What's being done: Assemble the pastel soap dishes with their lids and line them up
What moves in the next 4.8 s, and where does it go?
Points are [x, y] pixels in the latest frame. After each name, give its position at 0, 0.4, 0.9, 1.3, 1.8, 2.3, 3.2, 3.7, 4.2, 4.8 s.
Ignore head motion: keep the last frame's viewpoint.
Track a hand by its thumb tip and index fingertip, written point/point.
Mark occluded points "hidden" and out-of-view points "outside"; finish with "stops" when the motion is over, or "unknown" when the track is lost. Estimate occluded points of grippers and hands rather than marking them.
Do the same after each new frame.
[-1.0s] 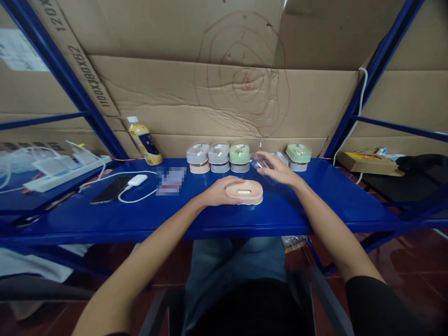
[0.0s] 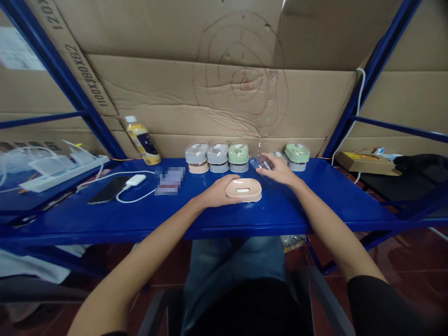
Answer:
peach soap dish: [244, 189] [245, 190] [244, 190] [252, 178] [257, 168] [258, 166] [259, 163] stops
clear plastic lid: [260, 164] [243, 185] [242, 186] [253, 173] [258, 163] [258, 161] [259, 157] stops
cream soap dish tray: [245, 200] [251, 201] [253, 202] [251, 187] hidden hidden hidden hidden hidden hidden
green soap dish: [238, 154] [238, 154] [238, 154] [238, 154] [238, 154] [241, 154] [243, 189] [242, 187] [239, 177] [239, 188]
clear plastic lid: [238, 148] [238, 148] [238, 148] [238, 148] [238, 148] [241, 148] [243, 183] [275, 164] [275, 164] [241, 180]
left hand: [243, 201]/[242, 178] [243, 204]/[238, 168] [241, 203]/[238, 169] [236, 187]/[230, 166] [233, 181]/[231, 166] [241, 164]/[245, 149] [240, 208]/[240, 172] [236, 193]/[240, 189] [232, 184]/[234, 181] [239, 199]/[236, 170]
right hand: [257, 171]/[258, 154] [241, 201]/[228, 180] [241, 204]/[231, 177] [258, 188]/[249, 168] [250, 178]/[264, 163] unknown

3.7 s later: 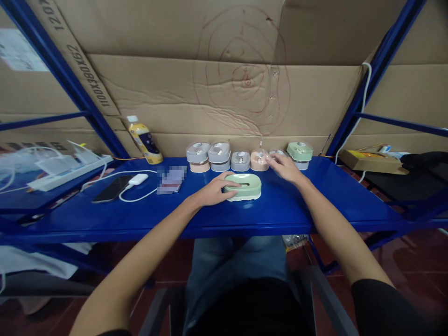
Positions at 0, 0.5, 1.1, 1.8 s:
green soap dish: [243, 186] [239, 176] [240, 187] [239, 187]
clear plastic lid: [276, 162] [276, 163] [241, 179] [240, 184]
left hand: [237, 193]/[241, 188] [232, 183]/[235, 180] [240, 198]/[237, 169] [239, 200]/[238, 172]
right hand: [265, 158]/[266, 162] [271, 151]/[271, 165] [238, 193]/[239, 171] [234, 199]/[237, 177]

